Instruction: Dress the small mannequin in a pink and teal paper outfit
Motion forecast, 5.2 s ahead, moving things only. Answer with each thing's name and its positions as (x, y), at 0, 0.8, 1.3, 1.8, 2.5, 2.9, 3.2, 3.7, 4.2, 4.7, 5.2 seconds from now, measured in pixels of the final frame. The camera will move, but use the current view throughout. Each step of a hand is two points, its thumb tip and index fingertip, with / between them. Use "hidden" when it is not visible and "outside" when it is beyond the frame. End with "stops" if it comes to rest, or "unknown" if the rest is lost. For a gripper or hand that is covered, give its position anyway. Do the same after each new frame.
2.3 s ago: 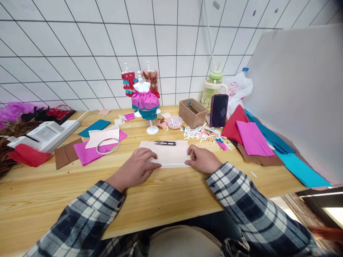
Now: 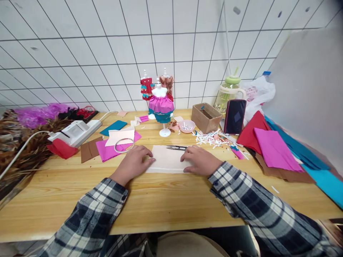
pale pink paper sheet: (168, 159) (168, 159) (175, 158) (178, 158) (181, 157) (183, 156) stops
left hand: (154, 159)/(152, 158) (149, 150)/(147, 165) (155, 164)/(152, 171) (154, 167)/(154, 168) (156, 169)/(156, 169) (159, 167)/(157, 167) (161, 168)/(159, 168) (162, 164)/(160, 167) (158, 164)/(159, 165) (160, 165)/(160, 166) (161, 166)/(160, 167)
right hand: (185, 167)/(182, 161) (159, 169)/(163, 170) (158, 170)/(160, 169) (154, 171)/(158, 168) (159, 167)/(157, 166) (159, 166)/(158, 165) (161, 165)/(159, 166) (162, 164)/(160, 165) (161, 166)/(156, 164) (162, 164)/(160, 163) (162, 167)/(162, 166)

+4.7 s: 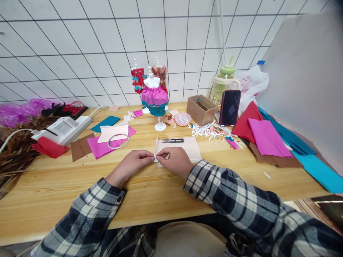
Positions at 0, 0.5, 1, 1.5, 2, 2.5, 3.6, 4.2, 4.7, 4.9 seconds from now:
pale pink paper sheet: (180, 148) (180, 149) (171, 150) (173, 151) (174, 152) (172, 152) (172, 148) stops
white tape backing strip: (156, 159) (156, 160) (164, 161) (201, 153) (204, 131) hidden hidden hidden hidden hidden
left hand: (156, 159)/(156, 160) (157, 160)/(156, 161) (151, 160)/(150, 162) (147, 163)/(142, 167) (151, 171)/(156, 157) (158, 172)/(157, 159) (152, 156)/(151, 159) (155, 151)/(149, 153) (153, 149)/(146, 157) (154, 150)/(147, 157)
right hand: (158, 157)/(156, 157) (158, 160)/(158, 160) (174, 160)/(174, 160) (213, 148)/(214, 150) (207, 132)/(211, 131) (186, 167)/(177, 156) (193, 149)/(188, 140) (193, 148)/(191, 141) stops

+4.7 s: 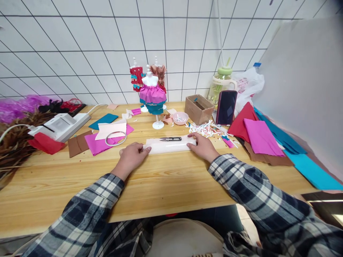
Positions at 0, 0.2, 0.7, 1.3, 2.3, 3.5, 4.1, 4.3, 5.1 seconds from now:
pale pink paper sheet: (170, 146) (170, 146) (172, 145) (170, 144) (170, 144) (171, 150) (161, 147) (156, 146) (155, 145)
left hand: (150, 147)/(144, 155) (151, 148)/(144, 154) (169, 167)/(170, 147) (170, 171)/(166, 148) (168, 168)/(170, 148) (163, 165)/(165, 159) (179, 163)/(179, 165) (175, 160)/(176, 163) (168, 156)/(165, 167)
right hand: (189, 144)/(189, 137) (189, 145)/(188, 137) (188, 145)/(187, 135) (189, 144)/(189, 134) (188, 154)/(190, 142) (191, 151)/(189, 145) (180, 153)/(179, 148) (175, 157)/(171, 152) (176, 167)/(167, 166)

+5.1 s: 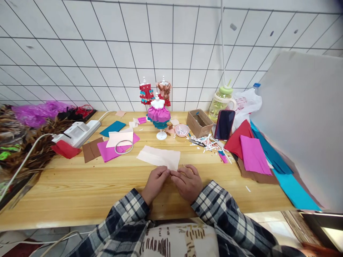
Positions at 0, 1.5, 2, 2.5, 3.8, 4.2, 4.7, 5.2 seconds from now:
pale pink paper sheet: (159, 158) (165, 155) (172, 155) stops
left hand: (170, 169)/(167, 179) (172, 173)/(176, 176) (170, 171)/(175, 176) (170, 171)/(171, 175) (172, 174)/(172, 176) (170, 173)/(170, 174) (171, 172)/(173, 172) (171, 173)/(173, 173)
right hand: (176, 180)/(169, 179) (175, 172)/(173, 168) (178, 171)/(174, 170) (175, 176)/(173, 172) (176, 174)/(176, 176) (175, 175)/(171, 174) stops

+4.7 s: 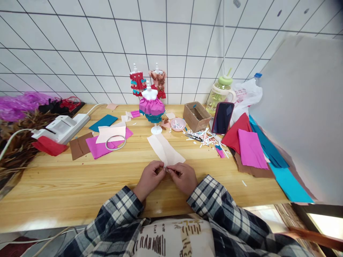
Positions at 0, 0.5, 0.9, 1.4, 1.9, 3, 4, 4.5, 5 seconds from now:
pale pink paper sheet: (166, 151) (166, 152) (166, 151) (167, 151) (166, 151) (164, 153) (183, 167) (177, 168) (177, 170)
left hand: (165, 169)/(167, 168) (165, 169)/(168, 170) (166, 170)/(169, 170) (166, 170)/(170, 172) (167, 171)/(169, 172) (167, 173)/(170, 174) (168, 176)/(168, 180) (165, 173)/(165, 177) (163, 173)/(163, 178)
right hand: (169, 170)/(166, 169) (170, 170)/(166, 169) (171, 169)/(169, 168) (171, 170)/(169, 167) (171, 170)/(171, 170) (174, 168)/(173, 168) (195, 138)/(194, 138) (184, 161)/(181, 156) (191, 153)/(190, 154)

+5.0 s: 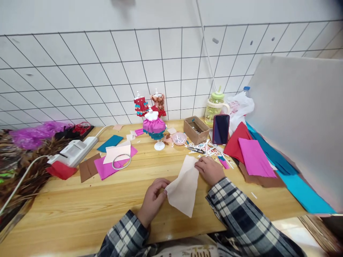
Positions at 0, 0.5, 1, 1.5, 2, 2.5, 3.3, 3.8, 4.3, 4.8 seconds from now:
pale pink paper sheet: (184, 186) (184, 183) (182, 181) (182, 180) (182, 180) (181, 186) (178, 183) (179, 183) (175, 173) (165, 168)
left hand: (169, 190)/(170, 195) (171, 194)/(172, 197) (175, 202)/(175, 204) (176, 204)/(177, 204) (177, 199)/(176, 201) (171, 182)/(175, 177) (172, 176)/(173, 165) (173, 179)/(173, 165) (169, 175)/(164, 160) (174, 184)/(176, 177)
right hand: (196, 167)/(195, 168) (196, 164)/(189, 155) (178, 166)/(177, 162) (178, 168)/(177, 161) (178, 170)/(177, 161) (175, 176)/(173, 167) (177, 203)/(171, 192) (183, 223)/(173, 213) (195, 211)/(186, 199) (187, 193)/(181, 180)

